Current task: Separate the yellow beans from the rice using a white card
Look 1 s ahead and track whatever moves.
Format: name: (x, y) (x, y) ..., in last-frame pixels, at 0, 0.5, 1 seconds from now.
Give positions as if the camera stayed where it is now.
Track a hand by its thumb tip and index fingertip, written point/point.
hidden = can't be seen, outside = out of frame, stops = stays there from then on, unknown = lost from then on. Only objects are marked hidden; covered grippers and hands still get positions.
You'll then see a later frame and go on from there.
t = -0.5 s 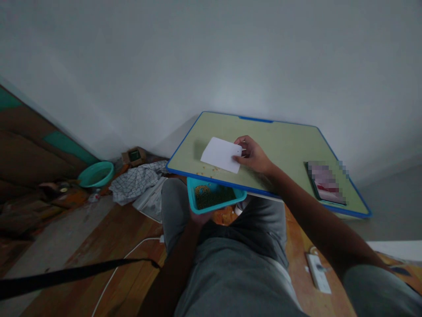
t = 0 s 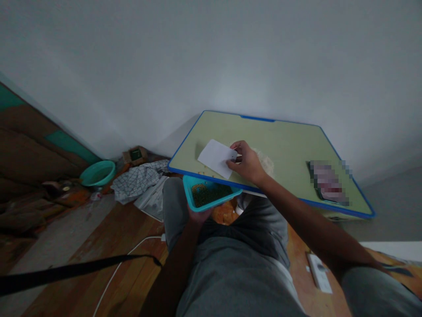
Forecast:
white card: (218, 158) (219, 159) (211, 166)
right hand: (227, 163)/(231, 150) (228, 164)/(232, 151) (223, 169)/(225, 157)

